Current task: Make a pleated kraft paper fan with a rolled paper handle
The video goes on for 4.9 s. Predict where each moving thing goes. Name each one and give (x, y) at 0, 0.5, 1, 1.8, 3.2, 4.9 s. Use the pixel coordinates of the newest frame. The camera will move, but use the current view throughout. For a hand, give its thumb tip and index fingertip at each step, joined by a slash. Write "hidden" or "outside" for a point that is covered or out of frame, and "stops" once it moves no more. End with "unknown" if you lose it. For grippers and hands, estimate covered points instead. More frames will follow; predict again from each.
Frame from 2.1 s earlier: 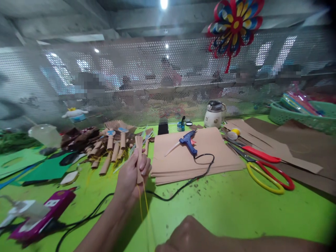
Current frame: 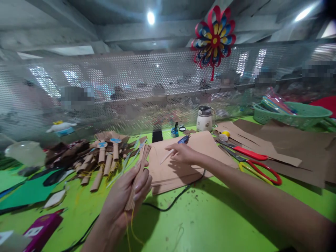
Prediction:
pleated kraft paper strip with yellow thread: (138, 177) (158, 184) (169, 189) (137, 158) (174, 181) (209, 187)
left hand: (144, 165)/(148, 168) (161, 169)/(165, 176) (172, 175)/(174, 183) (144, 159)/(146, 162) (181, 184)/(180, 178) (153, 166)/(149, 180)
right hand: (169, 157)/(165, 151) (159, 156)/(164, 171) (169, 153)/(174, 161) (144, 217)/(145, 206) (184, 192)/(176, 190) (221, 193)/(224, 200)

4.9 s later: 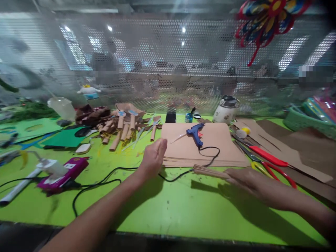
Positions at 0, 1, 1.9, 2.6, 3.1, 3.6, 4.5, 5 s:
pleated kraft paper strip with yellow thread: (215, 173) (214, 176) (211, 173) (209, 166) (201, 167) (194, 168) (188, 174) (184, 163)
left hand: (166, 140)/(161, 151) (133, 132)/(131, 144) (124, 134)/(127, 144) (121, 136)/(116, 133) (199, 176)/(199, 167) (187, 171)/(187, 177) (195, 176)/(187, 181) (190, 166)/(184, 172)
right hand: (228, 181)/(228, 188) (227, 182)/(234, 190) (222, 180)/(226, 186) (221, 173)/(228, 180) (208, 173)/(211, 178) (207, 174)/(209, 176) (219, 173)/(224, 181) (253, 163)/(260, 169)

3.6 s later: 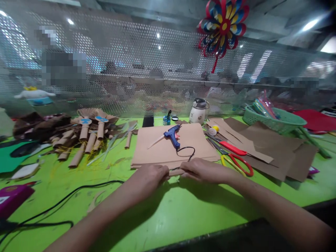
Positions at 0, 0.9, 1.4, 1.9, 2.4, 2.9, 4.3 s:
pleated kraft paper strip with yellow thread: (171, 172) (165, 179) (160, 169) (166, 183) (168, 192) (164, 183) (164, 176)
blue hot glue gun: (172, 134) (172, 134) (172, 134) (172, 134) (171, 134) (174, 126) (202, 121)
left hand: (164, 176)/(164, 183) (172, 180)/(165, 187) (167, 171)/(161, 179) (176, 185)/(171, 192) (179, 195)/(172, 200) (174, 183)/(169, 189) (177, 177)/(175, 181)
right hand: (183, 176)/(185, 178) (194, 173)/(200, 179) (221, 158)/(227, 162) unknown

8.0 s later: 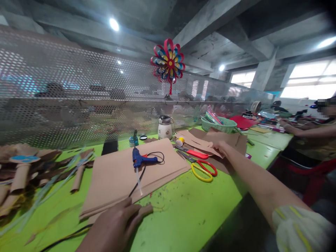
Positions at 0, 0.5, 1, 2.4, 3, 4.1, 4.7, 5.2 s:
pleated kraft paper strip with yellow thread: (129, 218) (129, 217) (128, 217) (124, 203) (129, 198) (124, 203) (129, 203) (133, 214)
left hand: (147, 212)/(149, 211) (148, 212)/(144, 216) (147, 212)/(142, 217) (134, 195)/(131, 203) (138, 195)/(139, 195) (135, 197)/(138, 197) (140, 201)/(145, 200) (142, 215)/(146, 217)

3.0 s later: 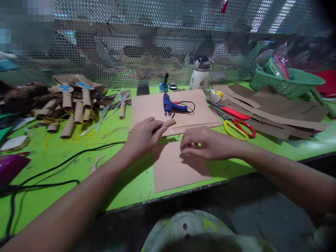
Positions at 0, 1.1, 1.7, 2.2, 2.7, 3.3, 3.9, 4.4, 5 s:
pleated kraft paper strip with yellow thread: (159, 129) (155, 131) (159, 132) (163, 140) (165, 157) (162, 145) (162, 148) stops
small kraft paper sheet: (180, 165) (177, 164) (179, 163) (179, 163) (180, 164) (180, 151) (181, 145) (182, 147) (179, 148)
left hand: (167, 128)/(167, 129) (164, 129)/(166, 131) (168, 132)/(172, 134) (171, 142)/(173, 145) (176, 159)/(170, 165) (171, 147)/(168, 152) (172, 149)/(167, 154) (174, 148)/(168, 154) (171, 148)/(165, 151)
right hand: (184, 149)/(182, 150) (192, 170)/(193, 164) (178, 133)/(172, 117) (190, 122)/(193, 138) (180, 149)/(182, 140) (184, 132)/(187, 133) (184, 126)/(185, 130) (182, 128)/(182, 130) (180, 107)/(179, 110)

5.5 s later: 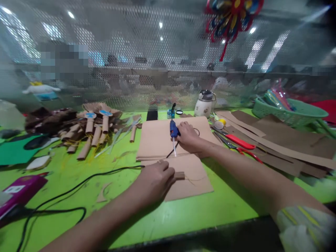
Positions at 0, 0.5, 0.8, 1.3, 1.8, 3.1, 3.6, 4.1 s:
blue hot glue gun: (174, 130) (204, 137) (213, 164) (206, 166) (214, 170) (207, 166) (208, 167) (205, 166)
right hand: (176, 134)/(177, 130) (208, 143)/(201, 145) (220, 171)/(214, 172) (210, 173)/(207, 172) (224, 180)/(216, 173) (213, 172)/(208, 172) (214, 173)/(210, 172) (210, 171)/(206, 172)

